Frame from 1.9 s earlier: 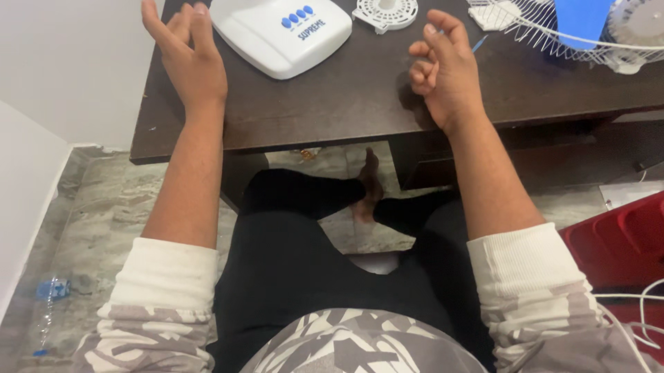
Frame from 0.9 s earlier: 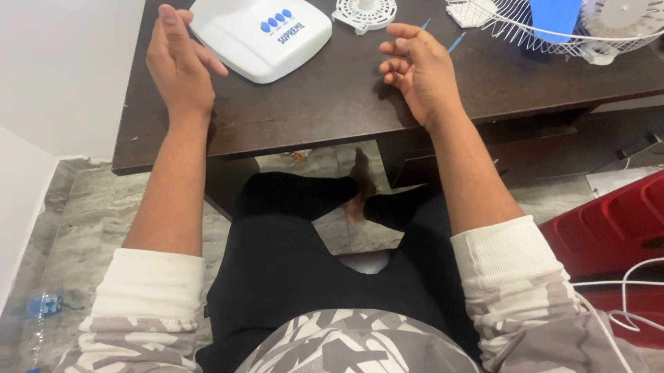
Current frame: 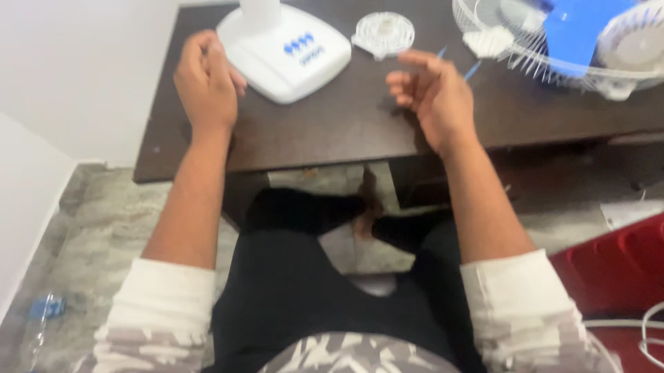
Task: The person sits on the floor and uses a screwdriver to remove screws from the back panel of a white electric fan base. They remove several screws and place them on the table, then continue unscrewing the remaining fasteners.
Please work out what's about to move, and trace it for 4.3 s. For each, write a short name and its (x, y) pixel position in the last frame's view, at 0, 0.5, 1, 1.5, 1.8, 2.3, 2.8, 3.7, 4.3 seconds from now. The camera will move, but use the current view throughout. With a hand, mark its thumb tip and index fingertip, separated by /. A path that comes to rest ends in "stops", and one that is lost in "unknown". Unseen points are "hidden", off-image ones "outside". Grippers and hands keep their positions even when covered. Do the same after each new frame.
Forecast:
white fan stand with base and motor: (275, 41) (275, 41) (275, 41) (275, 41) (275, 41) (275, 41) outside (254, 23) (261, 67)
thin blue screwdriver: (441, 53) (441, 53) (441, 53) (441, 53) (441, 53) (398, 76) (388, 75) (386, 93) (384, 95)
left hand: (215, 41)/(222, 37) (241, 63)/(223, 32) (294, 91)/(272, 46) (286, 75)/(248, 36) (281, 72)/(246, 35) (284, 81)/(231, 21) (301, 97)/(273, 38) (313, 141)/(276, 64) (302, 177)/(280, 98)
right hand: (431, 61)/(404, 56) (417, 67)/(400, 70) (424, 64)/(428, 57) (385, 73)/(410, 61) (387, 80)/(420, 52) (381, 91)/(391, 84) (400, 86)/(380, 78) (381, 88)/(384, 86) (383, 93)/(385, 89)

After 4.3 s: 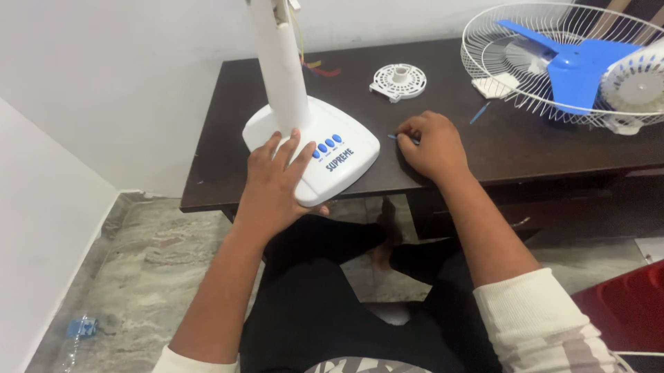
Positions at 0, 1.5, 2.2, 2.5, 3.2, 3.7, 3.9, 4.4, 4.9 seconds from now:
white fan stand with base and motor: (295, 119) (301, 76) (313, 77) (311, 69) (369, 43) (334, 64) (331, 80) (350, 85) (347, 88)
thin blue screwdriver: (403, 138) (403, 130) (400, 132) (403, 121) (409, 117) (408, 125) (401, 132) (378, 153) (337, 190)
left hand: (328, 215)/(311, 145) (285, 103)/(282, 94) (289, 105)/(290, 99) (288, 109)/(286, 95) outside (329, 30)/(302, 25) (290, 93)/(284, 84) (316, 144)/(320, 140) (317, 147)/(322, 145)
right hand: (403, 137)/(404, 133) (404, 132)/(407, 130) (404, 129)/(410, 127) (411, 123)/(415, 119) (413, 127)/(409, 118) (416, 120)/(414, 112) (428, 114)/(422, 106) (387, 166)/(383, 163) (337, 197)/(342, 192)

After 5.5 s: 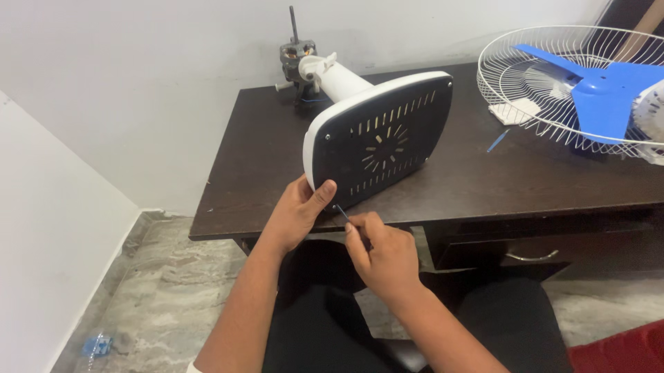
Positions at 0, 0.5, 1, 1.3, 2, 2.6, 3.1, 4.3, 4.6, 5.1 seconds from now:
left hand: (334, 181)/(339, 179) (320, 181)/(337, 175) (317, 178)/(336, 175) (317, 174)/(339, 172) (327, 176)/(337, 171) (326, 176)/(339, 172) (329, 178)/(338, 170) stops
right hand: (349, 227)/(354, 226) (349, 227)/(354, 226) (351, 228)/(356, 227) (349, 224)/(353, 222) (362, 214)/(347, 215) (348, 224)/(353, 218) (356, 214)/(355, 220) (354, 212)/(345, 220) (349, 212)/(349, 217) (348, 217)/(351, 212)

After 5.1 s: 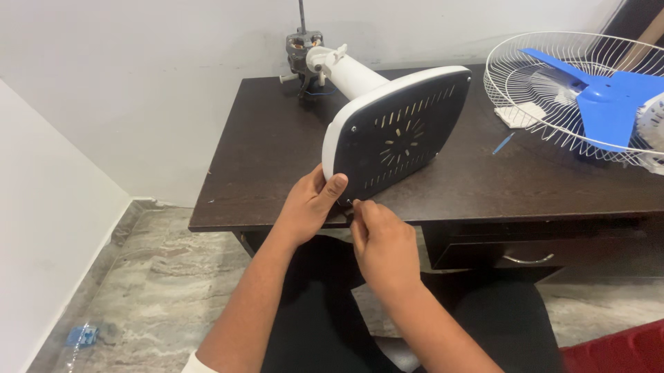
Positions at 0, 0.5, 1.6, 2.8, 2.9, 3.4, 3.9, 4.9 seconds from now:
thin blue screwdriver: (354, 205) (373, 204) (375, 201) (378, 201) (376, 200) (374, 196) (376, 198) (383, 206)
small silver screw: (349, 201) (366, 200) (368, 197) (368, 197) (368, 194) (366, 192) (367, 192) (369, 196)
left hand: (344, 173)/(348, 166) (359, 178)/(365, 173) stops
right hand: (355, 213)/(358, 208) (384, 206)/(375, 213) (380, 201)/(379, 200) (383, 198)/(386, 208) (384, 198)/(388, 208) (378, 207)/(377, 195) (384, 202)/(384, 206) (383, 203)/(388, 211)

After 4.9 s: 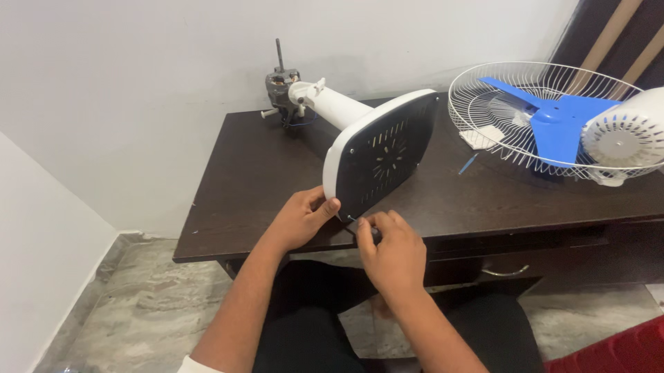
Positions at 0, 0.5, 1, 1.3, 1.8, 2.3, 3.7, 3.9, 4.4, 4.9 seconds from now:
thin blue screwdriver: (363, 226) (364, 226) (364, 226) (363, 226) (361, 220) (364, 225) (360, 222) (360, 225) (357, 224) (379, 223)
right hand: (362, 223)/(368, 231) (359, 228)/(364, 230) (359, 228)/(360, 218) (364, 233)/(363, 227) (357, 231)/(357, 223) (362, 228)/(365, 230) (359, 231)/(358, 222) (369, 232)/(360, 221) (360, 235)/(357, 225) (384, 227)/(381, 209)

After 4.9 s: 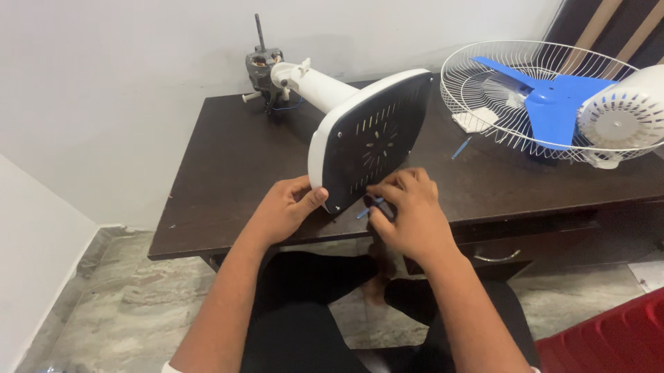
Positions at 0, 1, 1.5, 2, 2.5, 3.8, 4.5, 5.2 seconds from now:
white fan stand with base and motor: (359, 126) (357, 118) (360, 116) (360, 126) (354, 125) (348, 129) (353, 129) (302, 111)
thin blue screwdriver: (368, 209) (385, 187) stops
small silver screw: (337, 208) (338, 200) (342, 200) (356, 206) hidden (514, 156) stops
left hand: (327, 191)/(331, 190) (326, 180)/(331, 184) (327, 188)/(333, 185) (334, 212)/(329, 201) (334, 208)/(335, 193) (330, 206)/(327, 194) (323, 196)/(319, 178) (259, 104)/(249, 72)
right hand: (375, 212)/(371, 193) (340, 204)/(347, 203) (345, 207)/(351, 204) (357, 209)/(363, 211) (507, 164)/(512, 157) (473, 199)/(505, 172) (472, 197)/(503, 170) (459, 218)/(469, 192)

